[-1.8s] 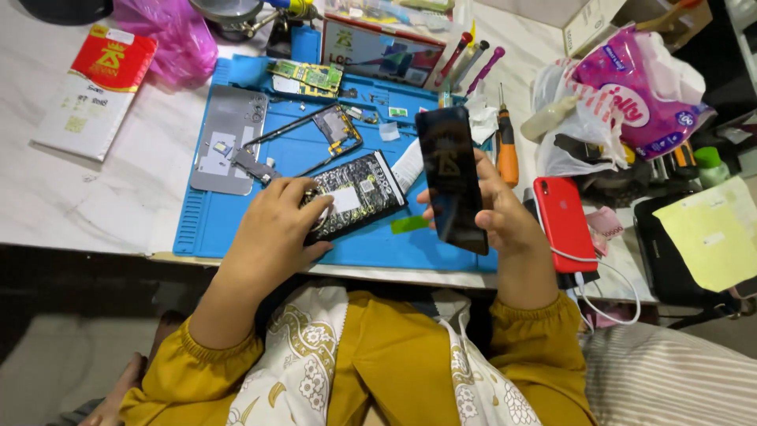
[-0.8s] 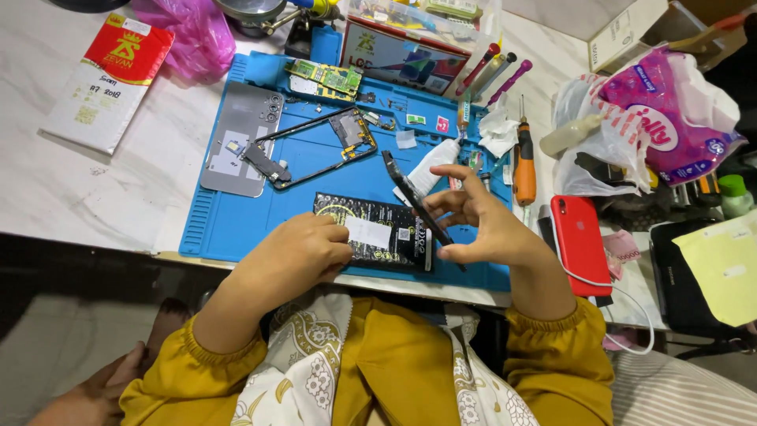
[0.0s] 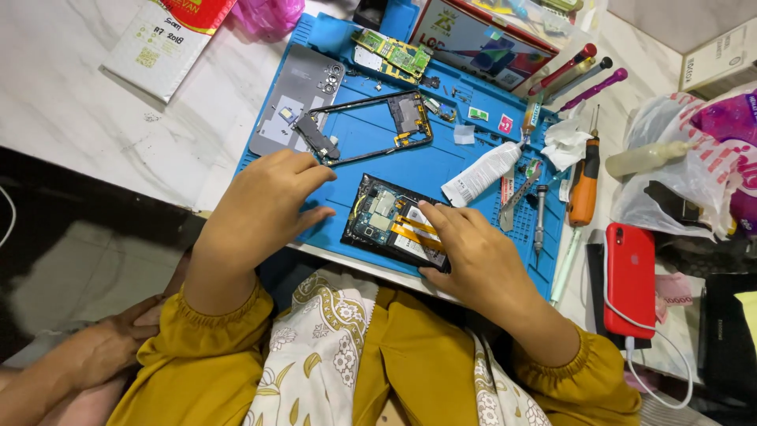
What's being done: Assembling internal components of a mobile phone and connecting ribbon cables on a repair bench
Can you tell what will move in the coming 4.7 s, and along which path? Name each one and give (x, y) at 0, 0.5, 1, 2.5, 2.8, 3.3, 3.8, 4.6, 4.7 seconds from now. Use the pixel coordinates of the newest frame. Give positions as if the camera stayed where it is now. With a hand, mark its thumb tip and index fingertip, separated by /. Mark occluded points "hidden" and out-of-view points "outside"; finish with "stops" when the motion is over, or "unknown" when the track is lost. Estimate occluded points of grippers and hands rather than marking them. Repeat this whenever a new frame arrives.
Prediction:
small black speaker cover: (316, 137) (317, 141) (308, 139) (215, 95) (375, 152) (457, 210) (471, 242) (436, 224) (445, 223)
left hand: (322, 211)/(325, 184) (295, 152)/(306, 126) (300, 132)/(312, 131) (216, 109)/(189, 87) (372, 163)/(357, 137) (436, 228)/(436, 204) (363, 162)/(380, 160) (345, 200)/(357, 181) (337, 183)/(347, 167)
right hand: (431, 271)/(422, 204) (518, 196)/(544, 142) (391, 157)/(378, 142) (407, 103)/(404, 102) (413, 175)/(411, 118) (501, 212)/(501, 212) (495, 240)/(502, 216) (456, 232)/(464, 208) (466, 230)/(473, 206)

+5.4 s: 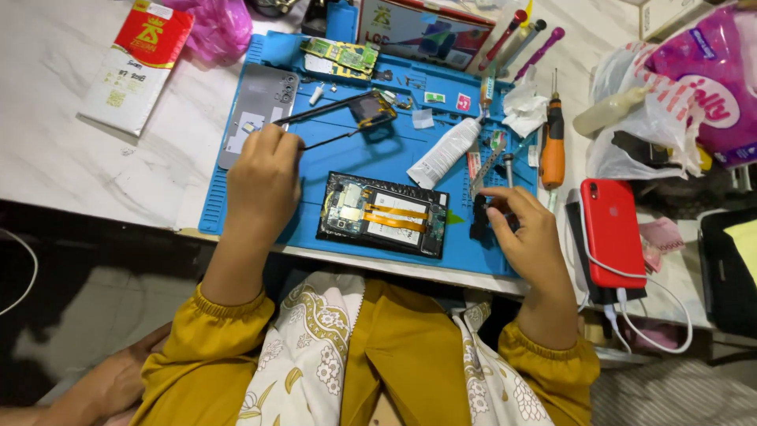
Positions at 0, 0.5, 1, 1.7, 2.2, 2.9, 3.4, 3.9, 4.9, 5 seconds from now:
black phone mid-frame: (334, 121) (329, 108) (281, 80) (287, 91) (286, 93) (292, 92) (297, 92) (300, 95) (300, 102) (298, 103)
small black speaker cover: (480, 217) (443, 224) (440, 225) (437, 221) (442, 221) (467, 207) (466, 215) (462, 229) (444, 243) (442, 236)
left hand: (293, 151)/(296, 150) (269, 145)/(275, 146) (222, 144)/(222, 142) (227, 148)/(224, 141) (227, 149)/(223, 144) (226, 153)/(223, 146) (228, 154)/(224, 145) (232, 155)/(226, 145) stops
right hand: (492, 208)/(482, 191) (457, 223)/(454, 200) (455, 219)/(449, 200) (447, 218)/(443, 200) (455, 219)/(455, 196) (466, 225)/(486, 205) (475, 228)/(483, 234) (485, 229)/(483, 239) (465, 227)/(463, 210) (459, 219)/(454, 203)

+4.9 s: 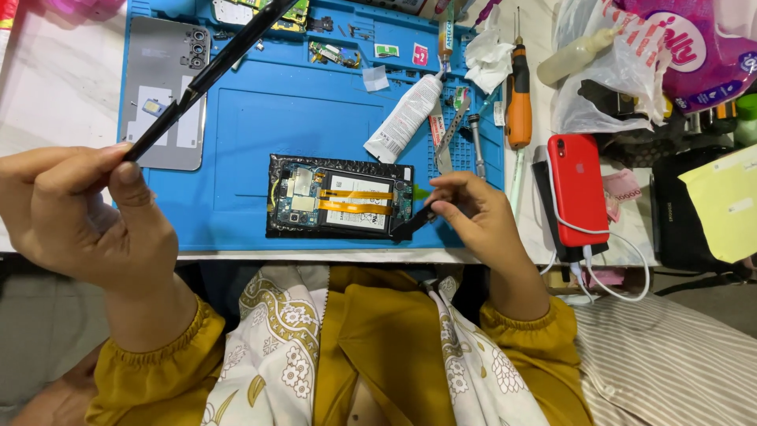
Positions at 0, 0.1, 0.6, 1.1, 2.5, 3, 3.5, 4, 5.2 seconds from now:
black phone mid-frame: (208, 73) (205, 75) (198, 83) (210, 87) (225, 91) (226, 89) (233, 87) (238, 86) (222, 85)
small black speaker cover: (413, 222) (409, 215) (404, 209) (402, 209) (401, 203) (400, 203) (400, 203) (400, 203) hidden
left hand: (120, 161)/(117, 144) (119, 161)/(115, 143) (122, 158)/(117, 143) (133, 155)/(129, 143) (140, 152)/(142, 141) (136, 153)/(137, 141) (141, 153)/(142, 142) (140, 158)/(142, 143) (109, 164)/(121, 149)
right hand: (435, 203)/(431, 185) (427, 196)/(420, 179) (407, 182)/(401, 186) (406, 181)/(399, 183) (413, 225)/(396, 222) (411, 237)/(392, 231) (411, 231)/(392, 228) (416, 222)/(400, 222) (334, 198)/(315, 196)

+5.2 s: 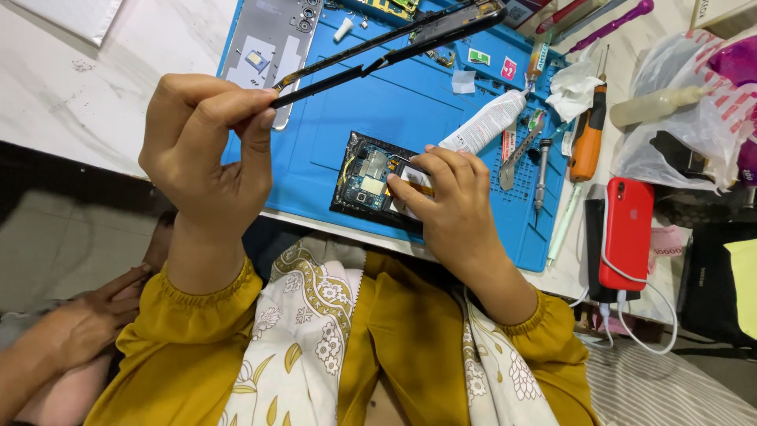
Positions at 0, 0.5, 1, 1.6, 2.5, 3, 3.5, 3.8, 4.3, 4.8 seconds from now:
opened phone body with orange ribbon cables: (400, 189) (400, 189) (404, 190) (412, 192) (410, 193) (422, 188) (465, 154) (456, 143) (426, 142) (444, 118)
phone display panel: hidden hidden hidden hidden hidden hidden hidden hidden (400, 154) (417, 127)
black phone mid-frame: (384, 53) (390, 53) (395, 82) (386, 96) (385, 95) (383, 100) (374, 98) stops
left hand: (263, 104)/(269, 92) (262, 105)/(271, 96) (324, 103)/(326, 110) (317, 101)/(316, 133) (328, 107)/(321, 134) (336, 132)/(327, 131) (340, 143)/(319, 89) (434, 220)/(415, 127) (416, 182)/(390, 121) (412, 172)/(387, 109)
right hand: (407, 186)/(392, 180) (399, 188)/(388, 183) (415, 241)/(421, 189) (425, 234)/(434, 182) (420, 239)/(422, 183) (439, 237)/(441, 171) (479, 227)/(493, 146) (461, 226)/(477, 132) (426, 204)/(424, 125) (459, 177)/(423, 114)

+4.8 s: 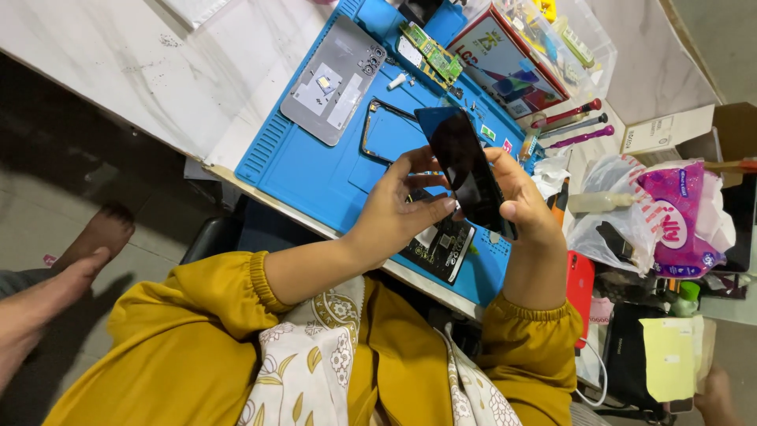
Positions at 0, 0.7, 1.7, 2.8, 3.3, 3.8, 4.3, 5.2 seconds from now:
opened phone body with orange ribbon cables: (468, 170) (460, 189) (498, 215) (495, 213) (501, 215) (511, 220) (521, 239) (516, 241)
phone display panel: (466, 170) (456, 189) (463, 211) (460, 214) (462, 213) (462, 216) (459, 233) (463, 239)
left hand: (456, 205)/(437, 151) (469, 246)/(456, 158) (468, 278)/(472, 174) (466, 279)/(471, 178) (467, 276)/(473, 174) (468, 283)/(470, 177) (464, 296)/(468, 193) (462, 299)/(469, 195)
right hand: (504, 214)/(468, 162) (459, 258)/(483, 195) (481, 288)/(513, 214) (480, 283)/(509, 219) (485, 288)/(512, 214) (486, 295)/(517, 223) (480, 302)/(516, 229) (488, 309)/(531, 240)

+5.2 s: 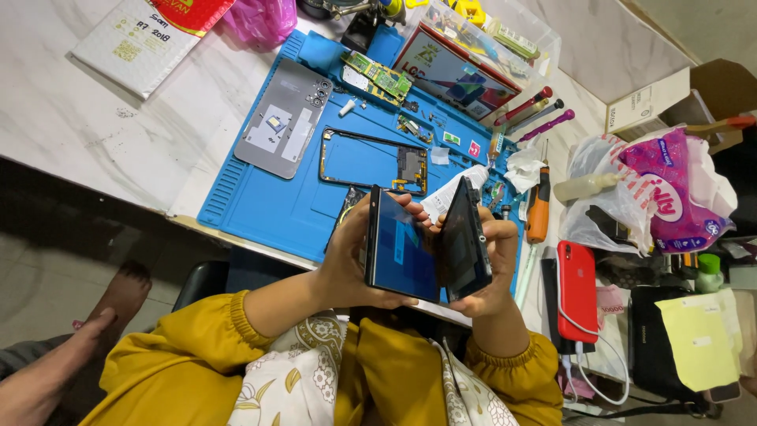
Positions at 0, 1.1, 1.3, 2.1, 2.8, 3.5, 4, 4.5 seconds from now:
opened phone body with orange ribbon cables: (465, 240) (476, 232) (476, 232) (459, 289) (458, 259) (427, 212) (414, 219) (426, 253)
phone display panel: (402, 246) (404, 240) (404, 240) (395, 270) (394, 262) (398, 214) (394, 223) (391, 250)
left hand: (413, 306)/(400, 203) (420, 302)/(402, 199) (418, 303)/(401, 200) (396, 324)/(406, 226) (400, 317)/(404, 219) (421, 266)/(405, 179) (424, 282)/(425, 207) (419, 303)/(422, 220)
right hand: (447, 313)/(481, 237) (425, 282)/(457, 214) (424, 281)/(457, 213) (449, 341)/(489, 270) (451, 322)/(483, 255) (426, 276)/(459, 227) (408, 286)/(454, 241) (404, 303)/(450, 253)

